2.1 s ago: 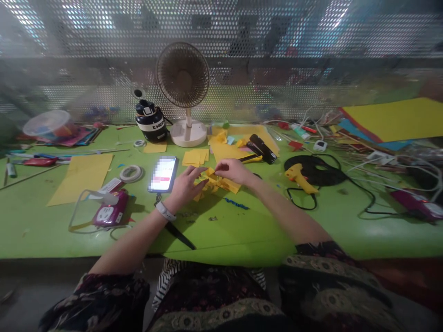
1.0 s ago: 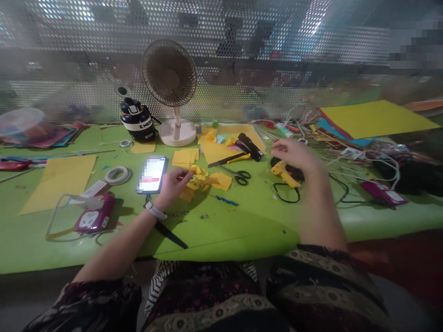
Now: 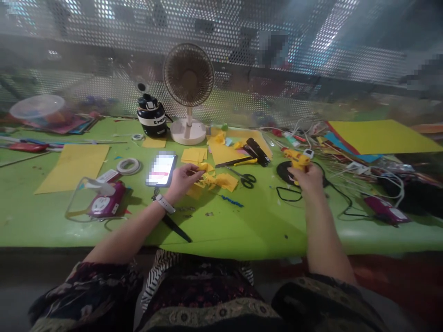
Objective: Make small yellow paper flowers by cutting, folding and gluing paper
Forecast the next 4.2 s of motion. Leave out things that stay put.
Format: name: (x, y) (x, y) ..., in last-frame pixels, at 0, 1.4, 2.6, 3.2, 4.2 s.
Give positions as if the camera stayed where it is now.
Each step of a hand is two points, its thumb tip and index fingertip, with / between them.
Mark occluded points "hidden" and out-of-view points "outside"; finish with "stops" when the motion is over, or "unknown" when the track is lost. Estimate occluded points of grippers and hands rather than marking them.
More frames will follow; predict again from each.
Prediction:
yellow hot glue gun: (299, 160) (227, 173) (228, 172) (227, 173) (225, 176)
right hand: (288, 168)/(289, 164) (217, 182)/(215, 179) (217, 181)/(214, 175) (217, 181)/(214, 175) (217, 183)/(219, 182)

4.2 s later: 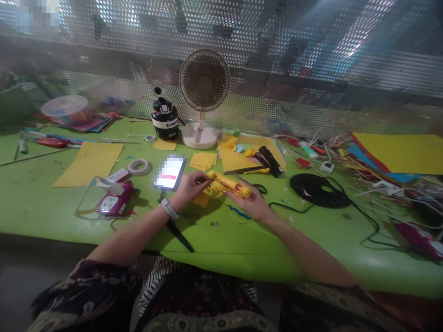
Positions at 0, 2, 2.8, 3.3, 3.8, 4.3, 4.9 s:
yellow hot glue gun: (234, 186) (302, 198) stops
small yellow paper flower: (211, 176) (206, 163) (205, 164) (208, 167) stops
left hand: (213, 183)/(209, 182) (202, 164)/(200, 167) (199, 161)/(197, 165) (210, 176)/(205, 171) (210, 176)/(204, 173) (210, 176)/(204, 172) (207, 174)/(203, 172)
right hand: (225, 192)/(227, 190) (227, 227)/(219, 224) (207, 172)/(208, 173) (210, 167)/(215, 170) stops

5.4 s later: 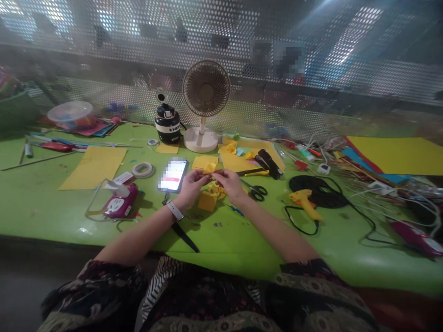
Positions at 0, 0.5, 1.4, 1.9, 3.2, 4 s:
left hand: (211, 176)/(208, 174) (209, 173)/(208, 174) (217, 179)/(217, 178) stops
right hand: (211, 174)/(214, 175) (213, 172)/(216, 173) (220, 168)/(219, 171) stops

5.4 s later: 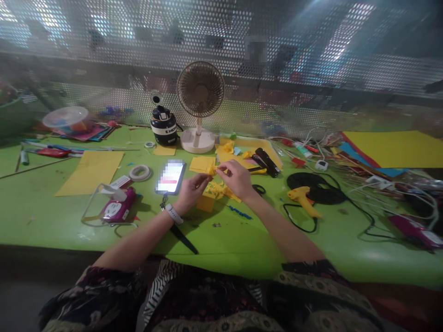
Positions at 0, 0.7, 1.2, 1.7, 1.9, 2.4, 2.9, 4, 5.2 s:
small yellow paper flower: (212, 171) (213, 172) (211, 172) (211, 172) (211, 171) (212, 170) (212, 166) (217, 169) (222, 185)
left hand: (212, 180)/(212, 178) (212, 180)/(212, 178) (212, 181)/(213, 179) (212, 181)/(213, 179) (211, 180)/(212, 178) (210, 180)/(211, 177) (206, 176)/(208, 170) (207, 181)/(214, 173) (194, 162)/(194, 157)
right hand: (217, 169)/(217, 170) (217, 169)/(216, 169) (215, 171)/(212, 170) (214, 172)/(212, 173) (215, 172)/(213, 170) (218, 169)/(216, 170) (220, 169)/(218, 169) (222, 169)/(221, 170) (223, 180)/(222, 180)

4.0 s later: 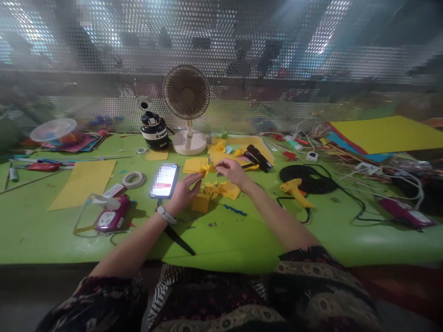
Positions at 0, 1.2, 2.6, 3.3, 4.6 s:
small yellow paper flower: (209, 169) (216, 184) hidden hidden hidden
small yellow paper rectangle: hidden hidden (198, 165) (198, 165) (204, 189)
left hand: (200, 182)/(206, 174) (186, 164)/(186, 159) (188, 169)/(196, 173) (187, 175)/(193, 176) (207, 198)/(208, 191)
right hand: (214, 169)/(214, 169) (217, 179)/(216, 180) (204, 158)/(201, 160) (203, 161)/(203, 165) (209, 197)/(213, 199)

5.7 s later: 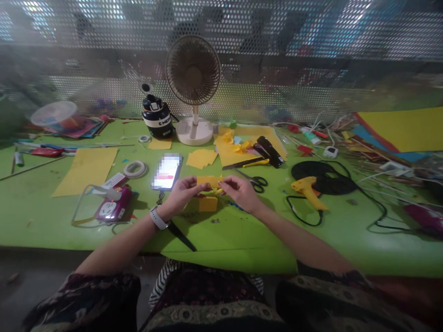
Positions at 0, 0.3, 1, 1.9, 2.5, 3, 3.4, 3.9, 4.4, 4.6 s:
small yellow paper rectangle: (208, 183) (210, 182) (212, 183) (215, 185) (211, 180) (210, 186) (211, 182) (211, 181) (199, 176) (199, 176)
left hand: (208, 185)/(206, 185) (208, 185)/(206, 185) (210, 189)/(208, 183) (208, 192)/(207, 177) (205, 187)/(202, 173) (208, 194)/(208, 174) (206, 189)/(204, 171) (202, 184)/(202, 168) (196, 178)/(194, 170) (196, 179)/(194, 171)
right hand: (217, 184)/(220, 188) (217, 185)/(219, 188) (212, 190)/(215, 191) (214, 194)/(216, 191) (220, 188)/(222, 188) (215, 194)/(220, 196) (216, 190)/(221, 193) (215, 188)/(219, 191) (258, 184)/(260, 182) (258, 186)/(259, 182)

